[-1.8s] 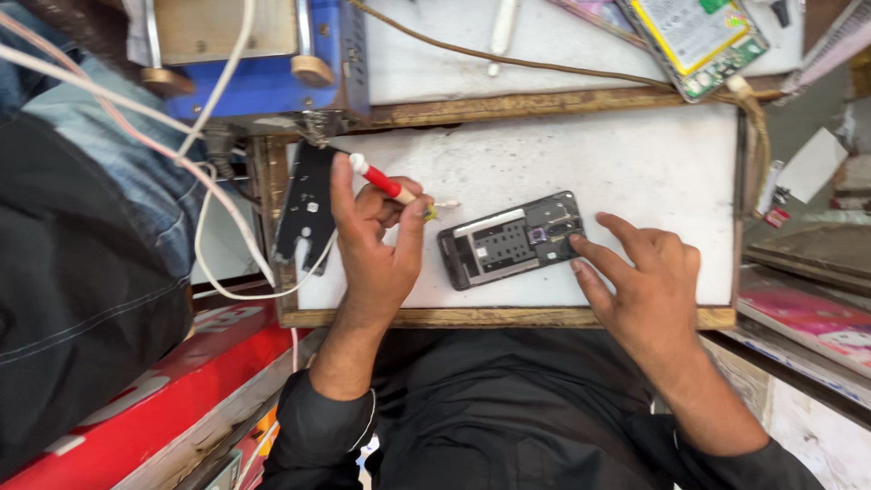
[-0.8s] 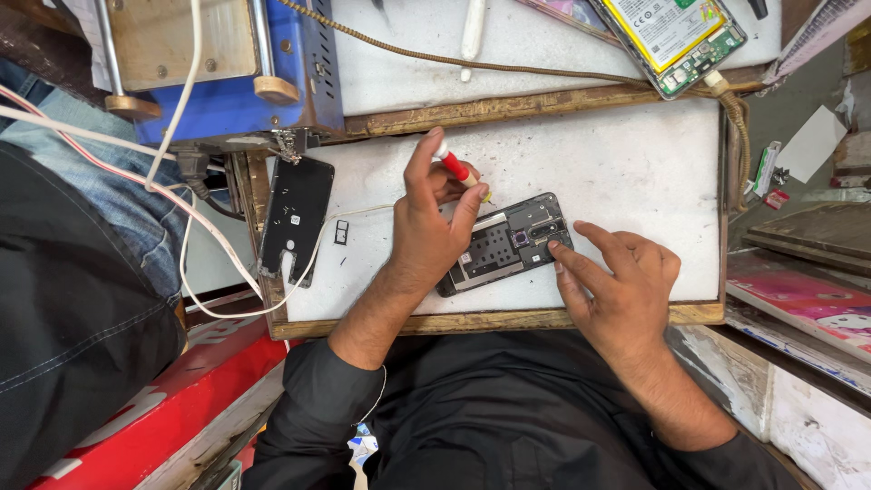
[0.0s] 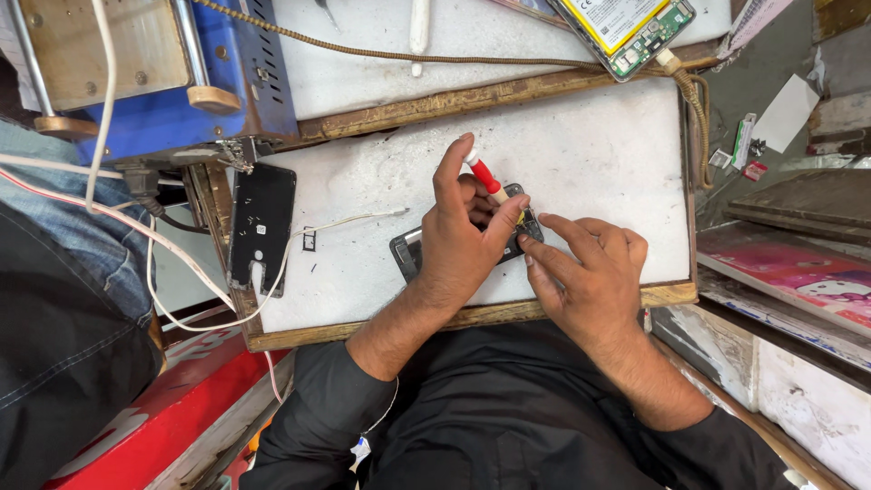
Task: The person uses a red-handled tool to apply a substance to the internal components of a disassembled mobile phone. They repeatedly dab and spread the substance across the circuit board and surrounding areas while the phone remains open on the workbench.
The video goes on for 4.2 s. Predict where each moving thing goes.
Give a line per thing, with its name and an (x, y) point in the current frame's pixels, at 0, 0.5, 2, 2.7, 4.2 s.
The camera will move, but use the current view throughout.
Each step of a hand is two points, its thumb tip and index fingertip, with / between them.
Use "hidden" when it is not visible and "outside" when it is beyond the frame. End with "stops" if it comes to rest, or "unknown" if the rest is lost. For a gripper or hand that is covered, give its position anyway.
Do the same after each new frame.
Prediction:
red-handled screwdriver: (493, 186) (535, 221) (542, 229) (556, 236) (332, 230)
left hand: (523, 203)/(466, 140) (542, 226)/(544, 203) (540, 256)/(577, 231) (556, 268)/(590, 238) (352, 225)/(291, 206)
right hand: (531, 261)/(526, 240) (534, 263)/(535, 243) (549, 266)/(549, 251) (553, 270)/(554, 259) (540, 259)/(532, 238)

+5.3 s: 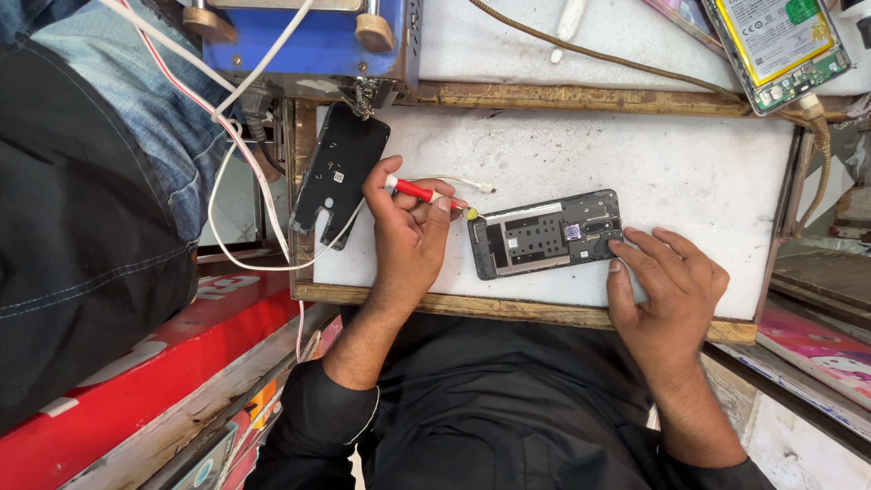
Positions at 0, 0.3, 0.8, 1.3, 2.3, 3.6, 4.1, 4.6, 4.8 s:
red-handled screwdriver: (429, 196) (427, 198) hidden hidden (491, 209) (495, 210) (486, 207) (462, 195) (425, 248)
white charging cable: (308, 264) (308, 264) (308, 264) (308, 264) (308, 264) (308, 264) (308, 264) (292, 262) (261, 275)
left hand: (443, 201)/(406, 160) (440, 204)/(404, 164) (490, 229)/(502, 204) (486, 229)/(511, 200) (494, 216)/(513, 186) (505, 225)/(510, 191) (494, 213)/(500, 182) (460, 201)/(460, 191) (442, 248)/(441, 234)

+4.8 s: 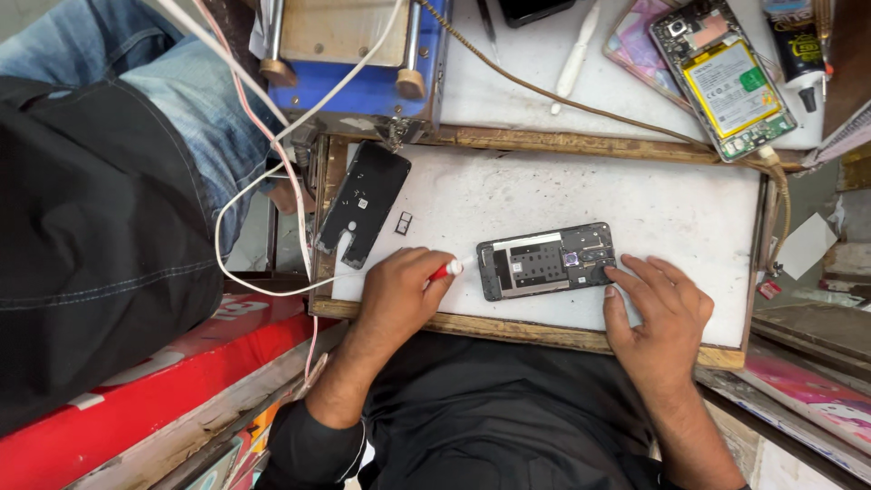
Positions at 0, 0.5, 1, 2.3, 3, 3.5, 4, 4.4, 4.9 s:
red-handled screwdriver: (437, 274) (430, 286) (429, 285) (475, 342) (457, 308) (453, 301) (341, 342) (346, 296) (414, 233)
opened black phone: (547, 261) (542, 261) (547, 261) (558, 285) (530, 270) (539, 266) stops
white charging cable: (286, 293) (285, 287) (290, 289) (322, 265) (326, 267) (335, 265) (318, 314) (326, 271) (326, 271)
left hand: (452, 274)/(451, 261) (449, 282)/(450, 270) (451, 280)/(448, 271) (493, 329)/(488, 314) (448, 299)/(447, 295) (448, 301)/(452, 282) (366, 344)/(352, 309) (359, 299)/(365, 273) (438, 238)/(396, 206)
right hand: (611, 291)/(611, 269) (511, 294)/(506, 234) (515, 296)/(503, 229) (547, 300)/(528, 274) (503, 274)/(486, 248) (499, 269)/(488, 245) (501, 277)/(490, 245) (538, 403)/(523, 378) (550, 474)/(538, 458)

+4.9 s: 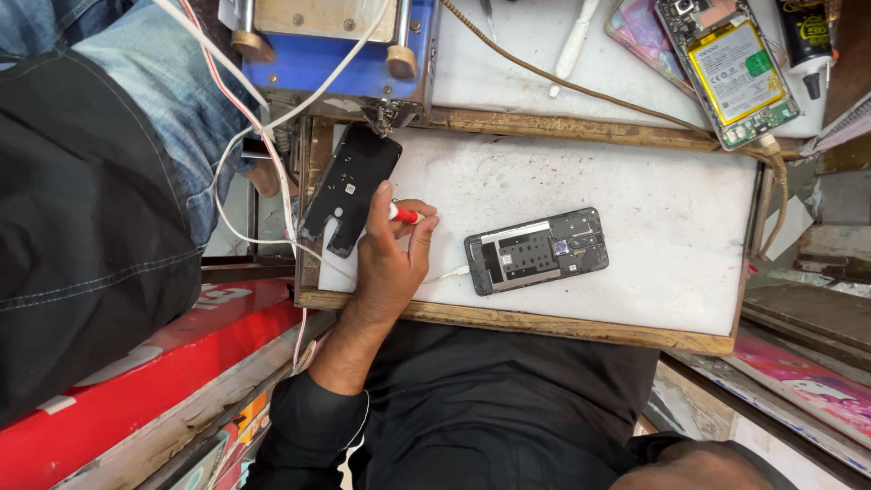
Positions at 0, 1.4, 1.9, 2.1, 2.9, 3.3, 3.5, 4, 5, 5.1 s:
red-handled screwdriver: (408, 216) (437, 231) (437, 230) (436, 232) (433, 239) (440, 243) (440, 243) (475, 270) (474, 258) (468, 254)
left hand: (434, 221)/(389, 188) (460, 233)/(416, 189) (461, 231)/(416, 190) (461, 231)/(417, 191) (455, 241)/(409, 203) (463, 244)/(417, 209) (462, 247)/(418, 210) (491, 267)/(491, 259) (486, 261)/(473, 238) (481, 260)/(464, 236)
right hand: (566, 482)/(553, 464) (507, 302)/(500, 289) (505, 300)/(498, 281) (491, 301)/(487, 273) (492, 292)/(493, 265) (493, 291)/(494, 267) stops

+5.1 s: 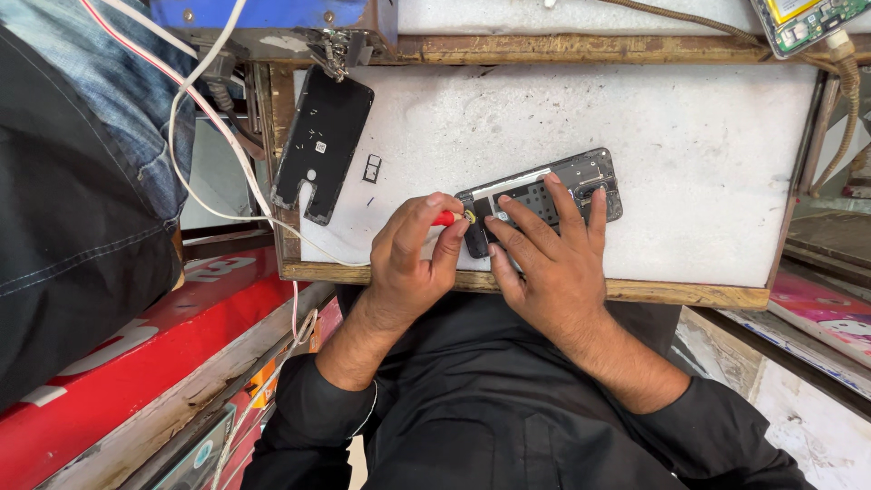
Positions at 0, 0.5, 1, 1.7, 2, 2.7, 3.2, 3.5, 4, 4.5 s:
red-handled screwdriver: (448, 218) (459, 243) (471, 255) (428, 212) (431, 204) (445, 202) (455, 201) (461, 200) (447, 186) (416, 180)
left hand: (467, 223)/(437, 199) (470, 249)/(436, 210) (491, 261)/(459, 235) (449, 209)/(405, 194) (453, 202)/(414, 186) (463, 215)/(485, 182) (451, 212)/(479, 176) (461, 209)/(474, 172) (458, 200)/(471, 162) (455, 207)/(474, 174)
right hand: (495, 251)/(491, 222) (500, 255)/(503, 250) (501, 258)/(508, 256) (502, 250)/(499, 233) stops

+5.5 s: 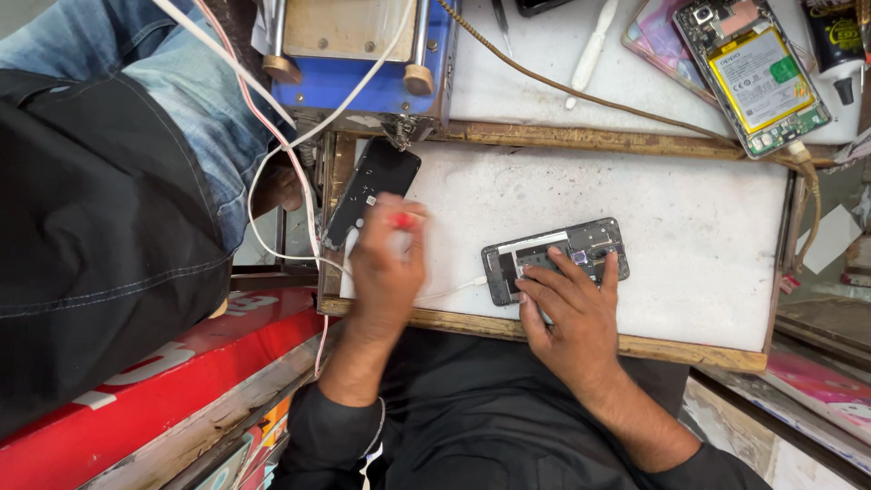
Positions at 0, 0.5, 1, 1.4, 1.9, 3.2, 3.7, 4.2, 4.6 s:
red-handled screwdriver: (404, 222) (321, 200) (440, 262) (468, 267) (440, 256) (498, 283) hidden hidden hidden
left hand: (417, 221)/(411, 215) (337, 196)/(294, 177) (459, 269)/(412, 226) (489, 275)/(447, 229) (459, 261)/(415, 221) (499, 291)/(521, 281) (492, 284)/(508, 265) (488, 278)/(505, 256) (485, 274)/(501, 252)
right hand: (526, 296)/(521, 284) (526, 295)/(520, 284) (522, 296)/(522, 280) (519, 299)/(521, 289) (523, 301)/(523, 297) (526, 303)/(527, 301) (521, 307)/(526, 308) stops

